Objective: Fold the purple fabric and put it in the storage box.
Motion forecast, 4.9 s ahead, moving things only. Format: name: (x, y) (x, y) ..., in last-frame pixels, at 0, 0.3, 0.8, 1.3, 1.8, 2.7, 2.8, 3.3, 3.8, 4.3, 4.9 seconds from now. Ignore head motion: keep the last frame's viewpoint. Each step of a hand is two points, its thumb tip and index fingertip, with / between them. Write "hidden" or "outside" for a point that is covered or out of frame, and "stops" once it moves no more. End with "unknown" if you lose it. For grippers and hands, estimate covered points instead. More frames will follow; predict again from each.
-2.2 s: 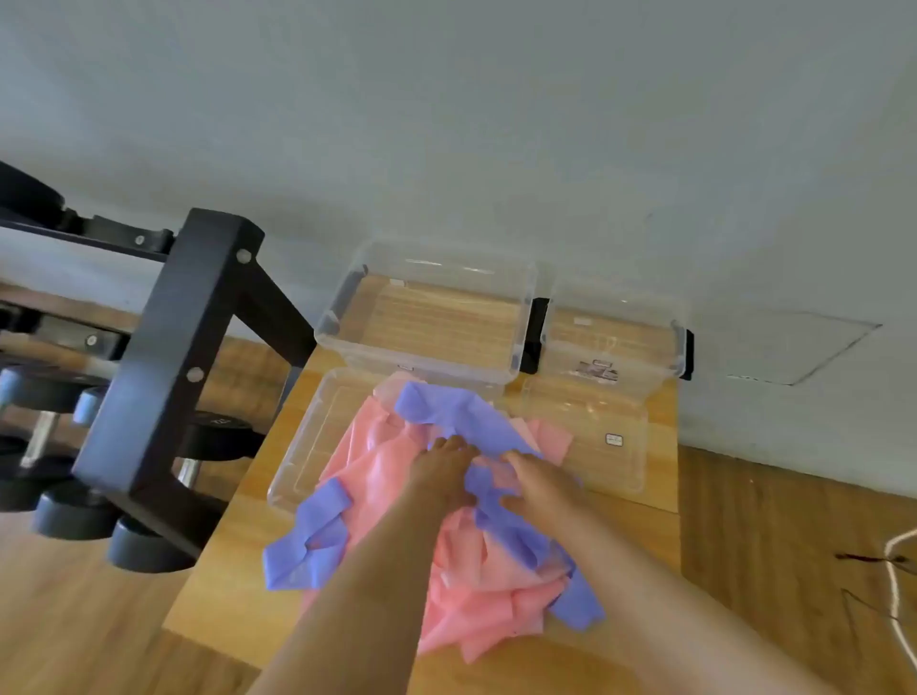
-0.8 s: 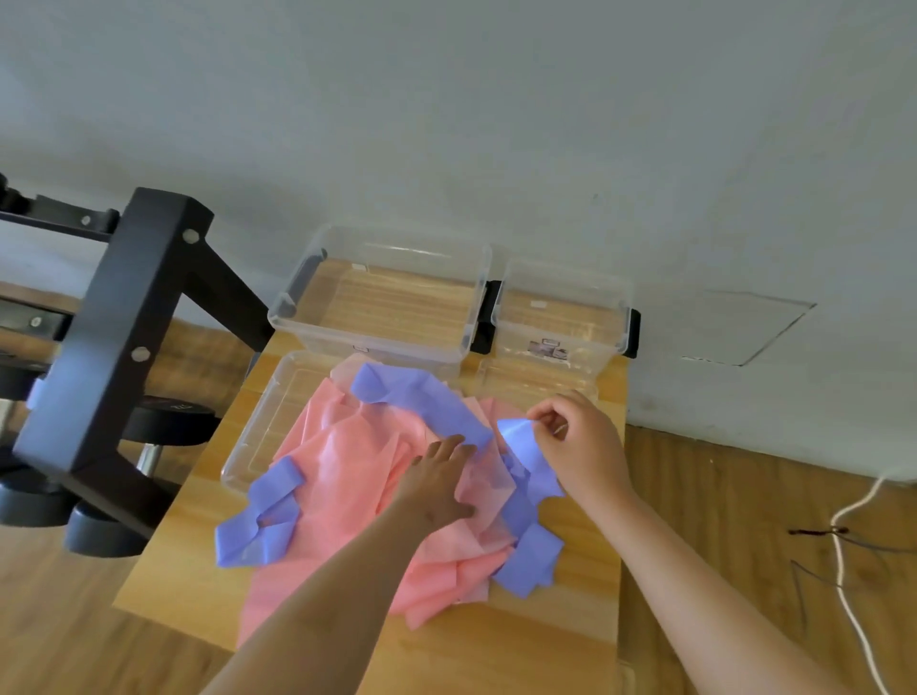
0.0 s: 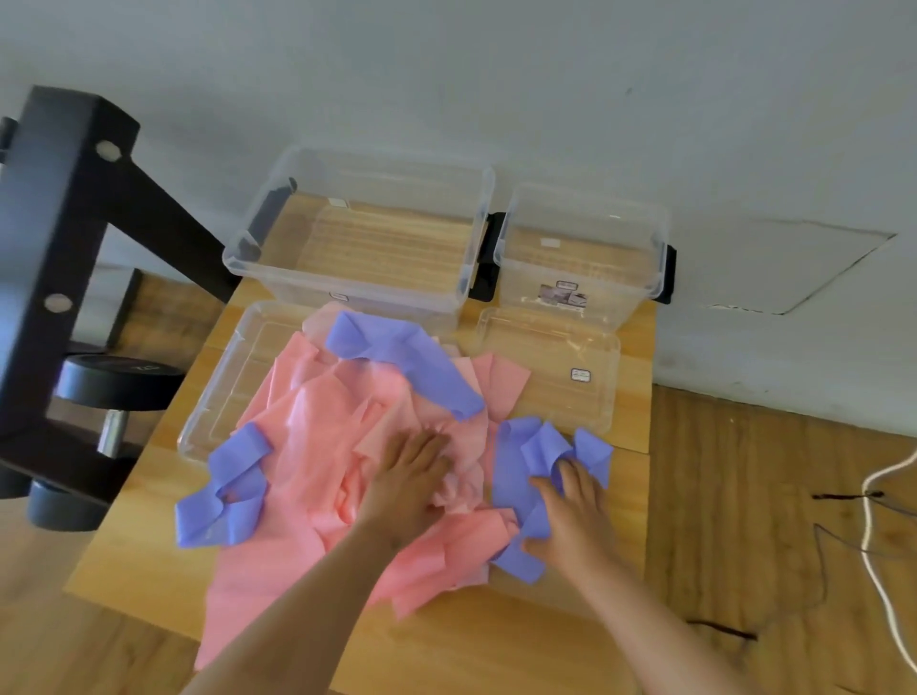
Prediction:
purple fabric band: (226, 492) (226, 492) (226, 492) (226, 492) (226, 492) (121, 505) (122, 512) (159, 441) (498, 451) (490, 444) (517, 442)
purple fabric band: (533, 480) (521, 482) (522, 493) (529, 491) (529, 491) (529, 491) (529, 491) (529, 491) (529, 491) (509, 553) (510, 545)
purple fabric band: (408, 354) (408, 354) (408, 354) (408, 354) (327, 339) (461, 418) (462, 418) (462, 415) (463, 402) (463, 402) (467, 415)
left hand: (431, 531)/(441, 482) (385, 522)/(386, 465) (421, 511)/(414, 445) (371, 416)/(363, 385) (342, 421)/(338, 394) (202, 458)/(188, 437) (195, 468)/(187, 452) (258, 393)/(252, 391) (478, 466)/(482, 448) (480, 469)/(457, 417) (429, 492)/(425, 422)
right hand: (524, 571)/(534, 495) (507, 572)/(514, 493) (475, 531)/(469, 483) (420, 407)/(419, 364) (421, 366)/(422, 373) (447, 478)/(460, 457) (450, 480)/(462, 455) (457, 478)/(466, 453) (514, 506)/(529, 491) (484, 543)/(496, 416) (493, 531)/(480, 455)

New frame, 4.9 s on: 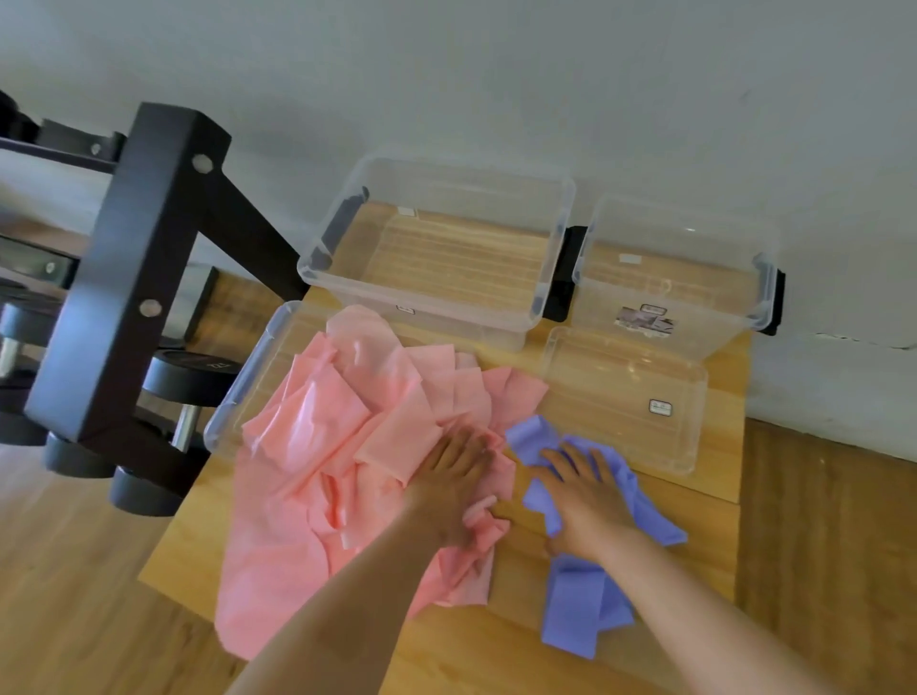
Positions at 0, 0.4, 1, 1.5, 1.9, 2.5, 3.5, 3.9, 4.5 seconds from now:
purple fabric band: (590, 480) (606, 503) (623, 534) (619, 524) (617, 522) (570, 519) (613, 534) (682, 375) hidden
purple fabric band: (577, 595) (597, 625) (599, 650) (589, 625) (605, 646) (638, 654) (638, 654) (638, 654) hidden
purple fabric band: (536, 446) (546, 486) (572, 517) (573, 503) (583, 514) (707, 621) stops
left hand: (488, 521)/(486, 445) (497, 541)/(503, 458) (557, 630)/(566, 509) (531, 579)/(568, 486) (549, 581)/(554, 505) (540, 520)/(526, 464) (551, 457)/(558, 443) (564, 301)/(576, 284) unknown
right hand: (556, 573)/(543, 486) (584, 622)/(552, 534) (586, 676)/(556, 548) (573, 587)/(556, 556) (574, 648)/(556, 548) (576, 611)/(572, 538) (574, 455)/(578, 454) (606, 256)/(631, 266) unknown

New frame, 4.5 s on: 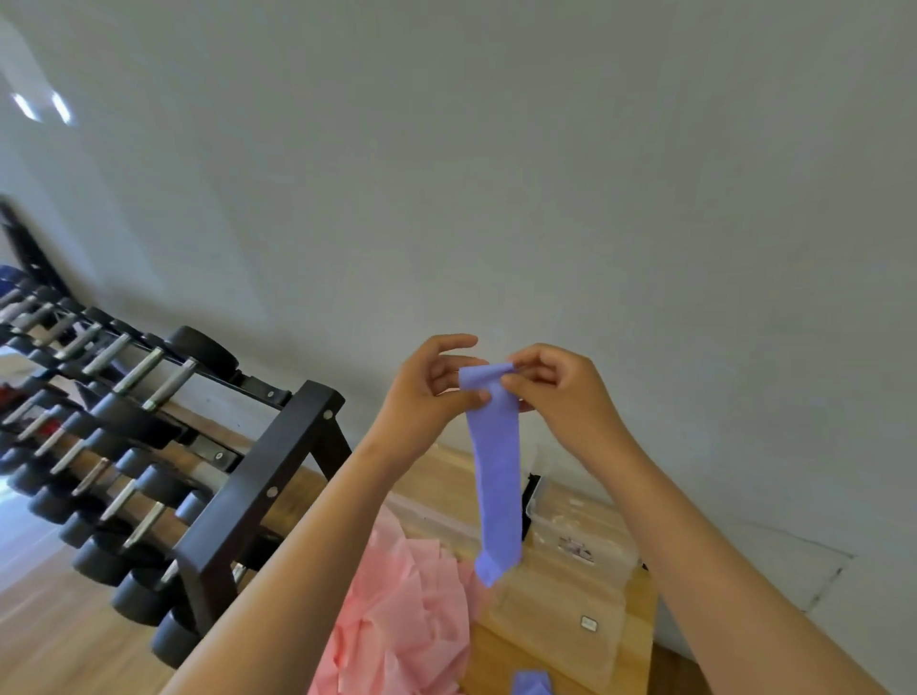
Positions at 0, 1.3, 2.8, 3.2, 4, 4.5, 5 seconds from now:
purple fabric band: (497, 470) (511, 413) (577, 404) (593, 382) (584, 344) (592, 354) (651, 406)
left hand: (484, 393)/(478, 346) (498, 321)/(496, 348) (568, 341)/(576, 334) (567, 408)/(570, 408) (493, 432)/(495, 390) (484, 426)/(484, 414) (566, 326)/(566, 307)
right hand: (508, 380)/(506, 373) (532, 367)/(532, 318) (586, 272)/(589, 276) (614, 244)/(618, 247) (718, 234)/(718, 244) (725, 257)/(721, 265) (626, 294)/(627, 286)

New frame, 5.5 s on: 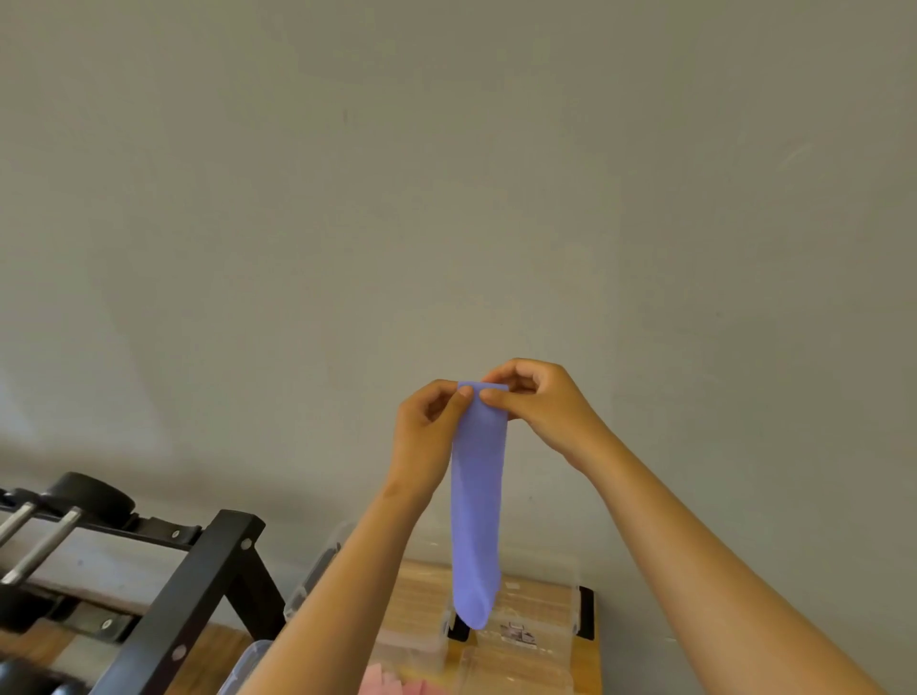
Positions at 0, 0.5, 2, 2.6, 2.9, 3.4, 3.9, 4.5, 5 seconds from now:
purple fabric band: (477, 499) (494, 478) (465, 540) (500, 532) (491, 516) (460, 538) (477, 497) (492, 571) (526, 520)
left hand: (466, 389)/(477, 400) (473, 388)/(494, 386) (452, 418)/(463, 411) (473, 433)/(475, 432) (462, 428)/(469, 420) (465, 420)/(465, 419) (462, 436)/(464, 427) (472, 444)/(482, 449) (491, 449)/(499, 449)
right hand: (482, 391)/(482, 384) (483, 381)/(482, 374) (500, 418)/(493, 417) (496, 427)/(503, 426) (494, 424)/(487, 414) (485, 419)/(481, 413) (484, 432)/(479, 425) (496, 451)/(498, 450) (507, 458)/(503, 452)

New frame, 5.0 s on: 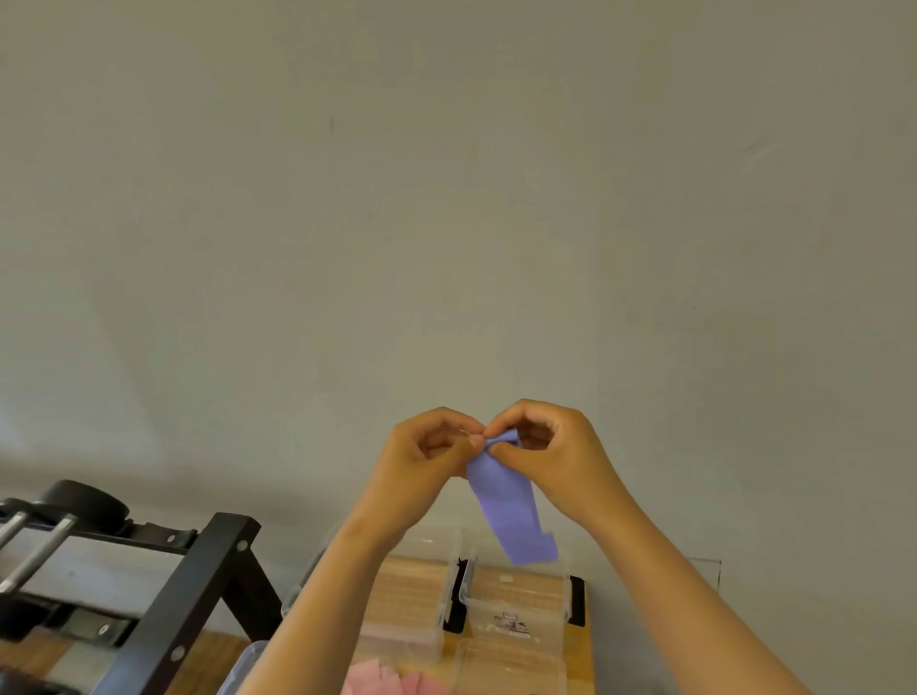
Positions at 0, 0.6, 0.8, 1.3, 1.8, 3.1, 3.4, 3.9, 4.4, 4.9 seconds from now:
purple fabric band: (509, 500) (492, 492) (481, 515) (496, 503) (508, 522) (490, 489) (483, 481) (497, 476) (489, 477) (478, 477)
right hand: (491, 444)/(486, 437) (487, 449)/(486, 431) (482, 443)/(489, 426) (493, 447)/(490, 425) (500, 443)/(494, 429) (486, 439)/(486, 426) (481, 438)/(485, 424) (496, 440)/(503, 427) (499, 426)/(506, 412) (487, 448)/(492, 420)

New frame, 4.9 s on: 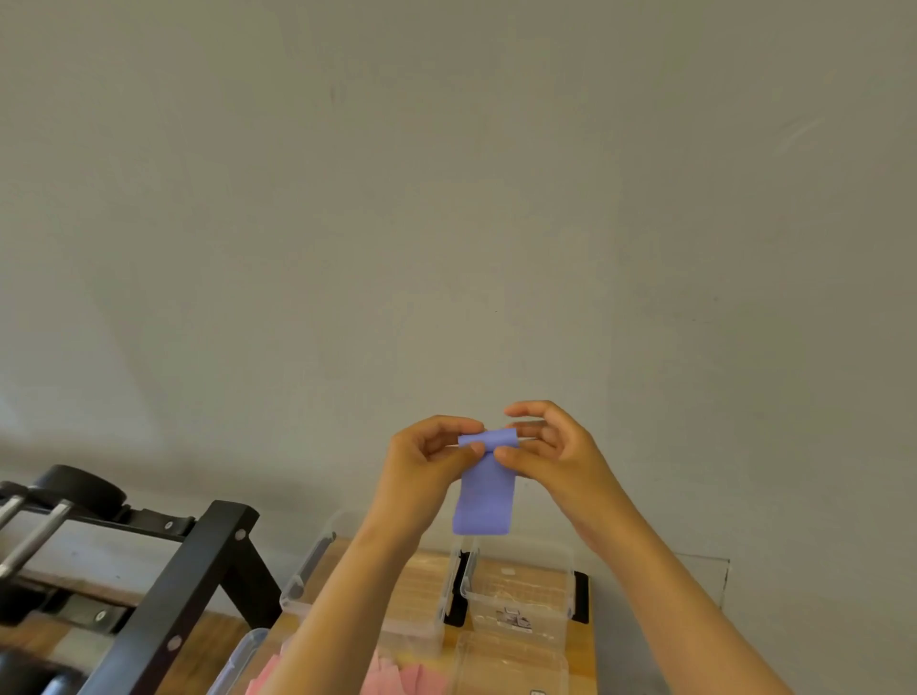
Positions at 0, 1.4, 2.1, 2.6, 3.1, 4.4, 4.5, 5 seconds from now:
purple fabric band: (487, 481) (494, 489) (491, 475) (478, 470) (444, 481) (502, 497) (500, 504) (502, 538)
left hand: (479, 446)/(482, 433) (479, 458)/(480, 445) (477, 456)/(480, 445) (462, 464)/(467, 455) (436, 472)/(447, 464) (501, 492)/(504, 496) (499, 500)/(501, 502) (495, 557)/(486, 527)
right hand: (497, 450)/(503, 420) (504, 451)/(501, 436) (496, 464)/(492, 449) (479, 475)/(479, 458) (449, 487)/(456, 474) (512, 496)/(515, 486) (509, 504)/(512, 495) (509, 540)/(512, 534)

